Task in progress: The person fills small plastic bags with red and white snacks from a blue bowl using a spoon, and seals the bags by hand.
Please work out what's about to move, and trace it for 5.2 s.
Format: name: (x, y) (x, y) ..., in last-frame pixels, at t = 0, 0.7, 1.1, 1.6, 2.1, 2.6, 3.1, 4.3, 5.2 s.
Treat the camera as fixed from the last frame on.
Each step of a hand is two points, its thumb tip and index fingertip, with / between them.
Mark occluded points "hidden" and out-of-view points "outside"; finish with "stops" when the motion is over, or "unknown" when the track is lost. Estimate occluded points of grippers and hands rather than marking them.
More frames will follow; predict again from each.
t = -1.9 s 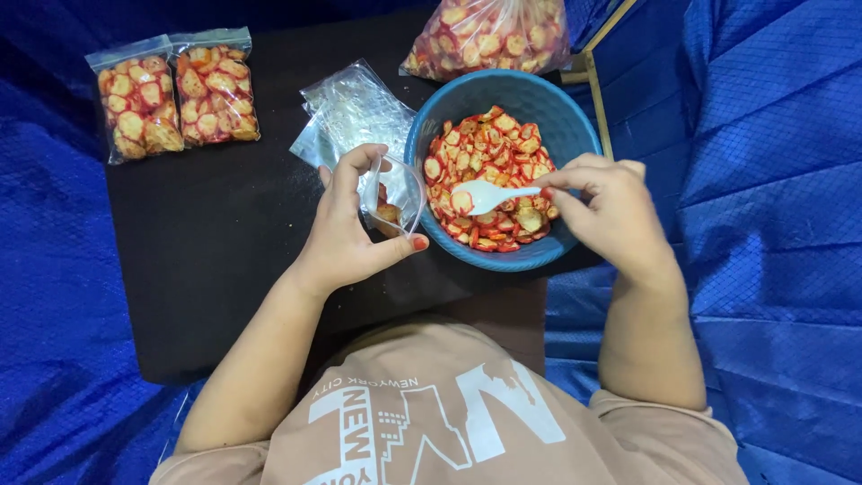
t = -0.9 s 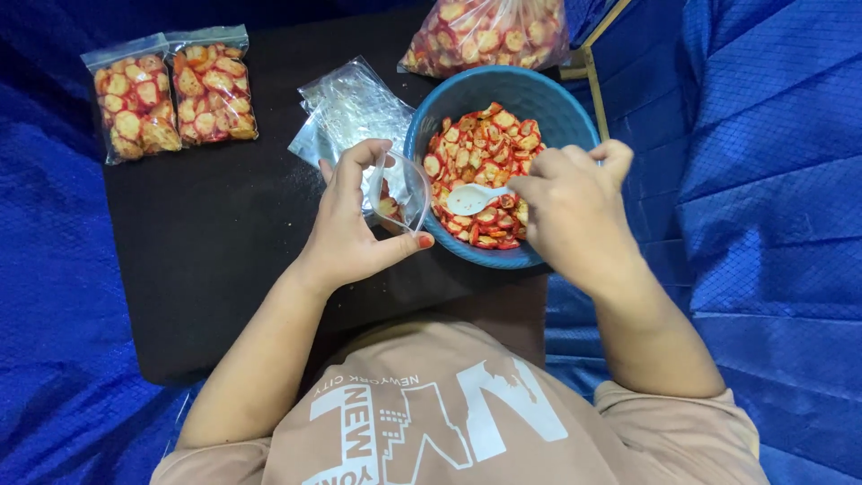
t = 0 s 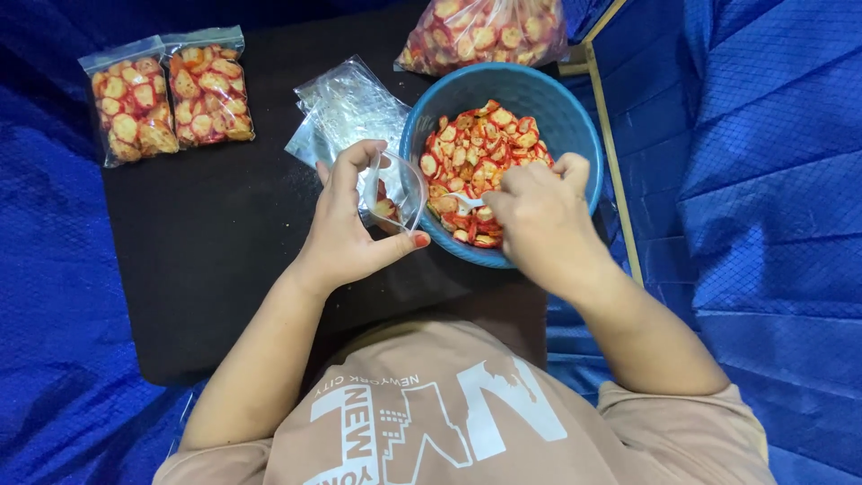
white plastic spoon: (477, 203) (497, 190) (485, 160) (506, 187) (478, 189) stops
small clear zip bag, partly filled with snacks: (393, 194) (392, 195) (392, 197) (377, 192) (348, 243) (299, 132) (295, 73) (284, 73) (244, 67)
left hand: (426, 238)/(380, 146) (420, 237)/(377, 149) (424, 237)/(379, 149) (413, 231)/(362, 146) (400, 279)/(312, 198) (278, 189)/(288, 172) (250, 104)/(250, 103) (282, 121)/(269, 97) (271, 116)/(256, 91)
right hand: (506, 205)/(493, 205) (544, 187)/(531, 183) (548, 157)/(523, 162) (556, 199)/(530, 188) (359, 290)/(371, 207) (297, 189)/(301, 150) (323, 94)/(314, 94) (300, 129)/(290, 80) (305, 132)/(292, 77)

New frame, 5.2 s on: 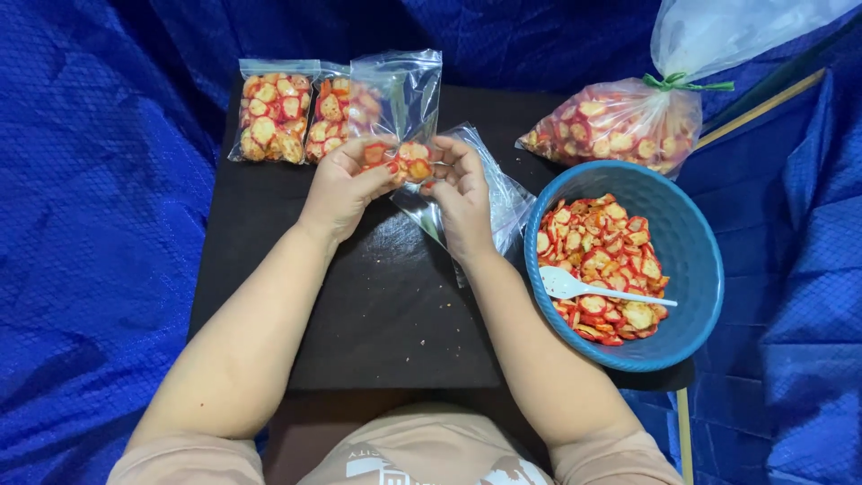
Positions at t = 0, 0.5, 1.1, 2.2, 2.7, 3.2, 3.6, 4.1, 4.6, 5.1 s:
small clear zip bag, partly filled with snacks: (396, 119) (387, 117) (390, 128) (418, 141) (392, 137) (388, 136) (389, 148) (408, 121) (407, 135) (401, 140)
left hand: (402, 167)/(395, 141) (413, 178)/(393, 142) (413, 180)/(403, 143) (388, 157)/(395, 138) (403, 158)/(400, 151) (407, 164)/(413, 154) (399, 157)/(413, 154) (408, 188)/(399, 146) (405, 166)/(407, 151) (412, 172)/(410, 164)
right hand: (428, 189)/(435, 138) (414, 181)/(428, 138) (414, 174)/(425, 144) (431, 171)/(434, 152) (424, 168)/(436, 141) (430, 164)/(428, 166) (414, 180)/(414, 176) (418, 174)/(418, 163) (422, 169)/(419, 161) (415, 185)/(411, 175)

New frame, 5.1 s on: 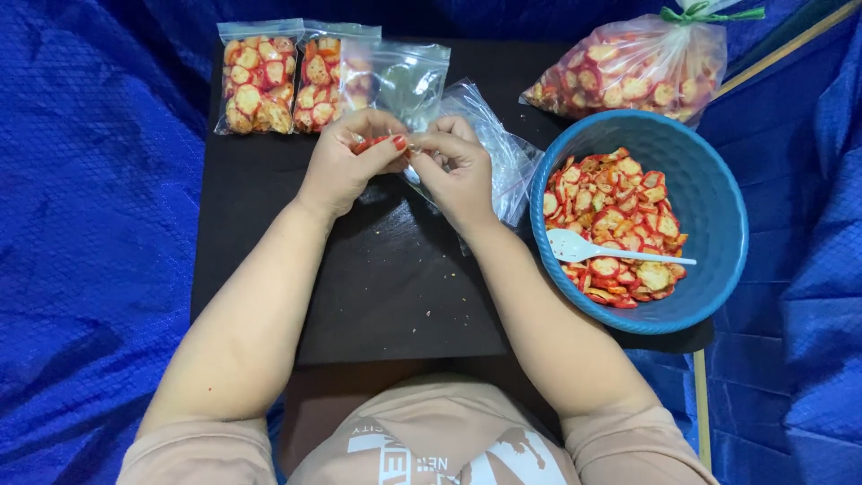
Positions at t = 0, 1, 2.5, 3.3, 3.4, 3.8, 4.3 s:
small clear zip bag, partly filled with snacks: (393, 101) (367, 105) (400, 102) (416, 94) (417, 92) (426, 93) (436, 102)
left hand: (407, 136)/(404, 127) (381, 143)/(388, 120) (393, 135)/(383, 129) (398, 130)/(394, 120) (398, 133)/(399, 122) (389, 126)/(401, 118) (410, 164)/(415, 115)
right hand: (411, 149)/(406, 138) (407, 143)/(417, 127) (417, 145)/(416, 131) (409, 157)/(412, 121) (411, 157)/(414, 122) stops

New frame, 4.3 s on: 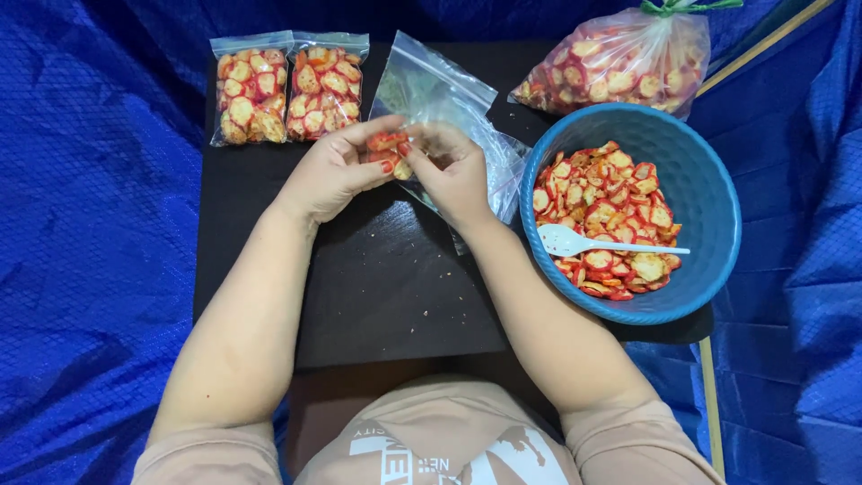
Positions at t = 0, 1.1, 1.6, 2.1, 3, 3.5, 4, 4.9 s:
small clear zip bag, partly filled with snacks: (423, 105) (428, 113) (420, 115) (406, 141) (389, 120) (391, 117) (373, 125) (384, 148)
left hand: (400, 167)/(404, 119) (397, 156)/(391, 124) (388, 139)/(392, 132) (384, 141)/(386, 129) (392, 154)/(388, 149) (406, 176)/(405, 147) (393, 150)/(395, 132) (383, 133)/(387, 120)
right hand: (401, 146)/(406, 131) (411, 148)/(403, 135) (409, 154)/(400, 142) (408, 141)/(404, 127) (415, 134)/(412, 131) (414, 136)/(407, 132) (412, 141)/(407, 132) (408, 156)/(440, 100)

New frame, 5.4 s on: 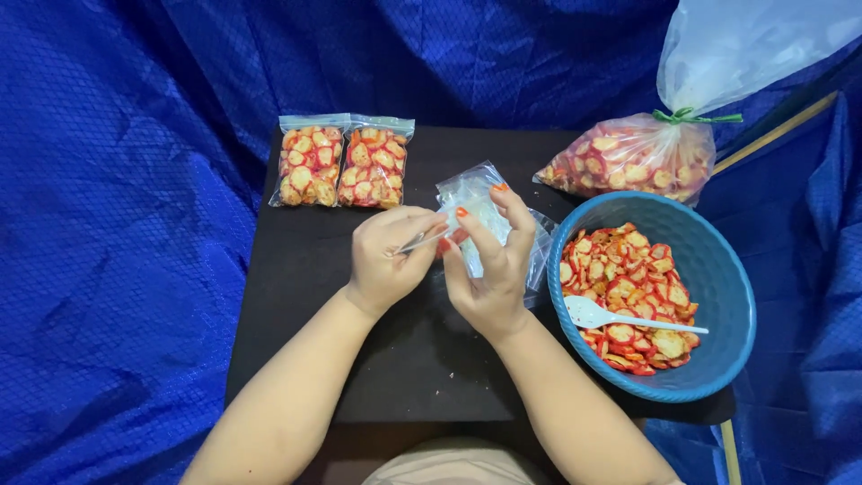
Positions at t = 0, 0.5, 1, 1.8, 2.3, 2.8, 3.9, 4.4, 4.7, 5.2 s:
white plastic spoon: (620, 319) (620, 319) (620, 319) (610, 318) (623, 319) (675, 307) (674, 278) (642, 252) (677, 279) (792, 339)
small clear zip bag, partly filled with snacks: (427, 240) (425, 255) (430, 299) (444, 294) (436, 275) (505, 291) (520, 282) (524, 285) (519, 289) (531, 294)
left hand: (446, 224)/(453, 222) (443, 289)/(461, 218) (414, 354)/(483, 243) (408, 339)/(479, 238) (409, 301)/(475, 216) (519, 313)/(542, 242) (532, 318)/(554, 243) (536, 307)/(552, 268) (518, 310)/(557, 230) (531, 332)/(568, 247)
right hand: (449, 238)/(456, 214) (451, 250)/(441, 259) (453, 280)/(445, 294) (635, 332)/(633, 318) (659, 333)/(651, 323) (714, 321)/(696, 312) (704, 296)/(681, 285) (656, 258)/(626, 244) (718, 300)/(688, 280) (600, 289)/(598, 265)

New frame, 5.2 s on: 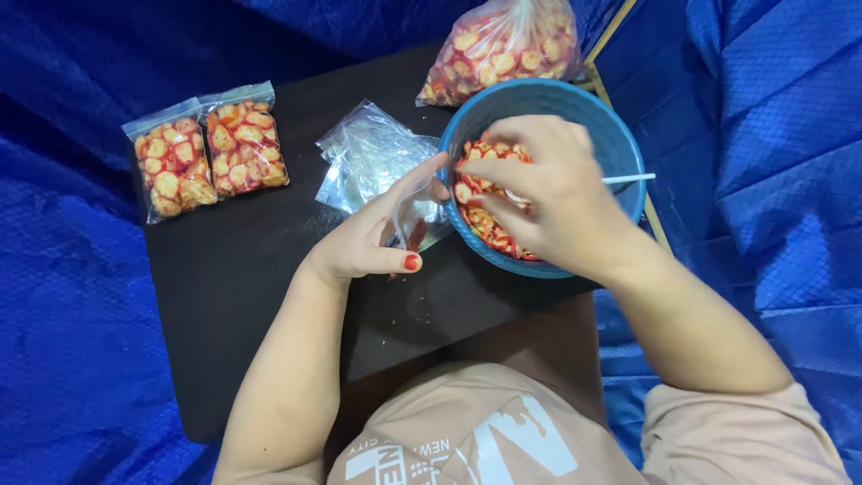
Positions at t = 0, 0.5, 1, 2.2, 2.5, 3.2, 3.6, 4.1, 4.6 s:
white plastic spoon: (618, 179) (618, 179) (618, 179) (618, 179) (561, 186) (525, 179) (470, 190) (549, 169) (545, 166)
left hand: (425, 257)/(444, 161) (424, 249)/(445, 160) (427, 252)/(453, 179) (425, 264)/(444, 194) (438, 264)/(451, 187) (438, 268)/(455, 198) (436, 265)/(452, 192) (433, 266)/(451, 183) (438, 269)/(454, 190)
right hand: (481, 192)/(466, 169) (441, 185)/(428, 168) (420, 201)/(418, 196) (478, 238)/(456, 210) (597, 198)/(589, 172) (570, 180)/(545, 173) (537, 173)/(500, 182) (591, 171)/(574, 168) (590, 179)/(561, 161)

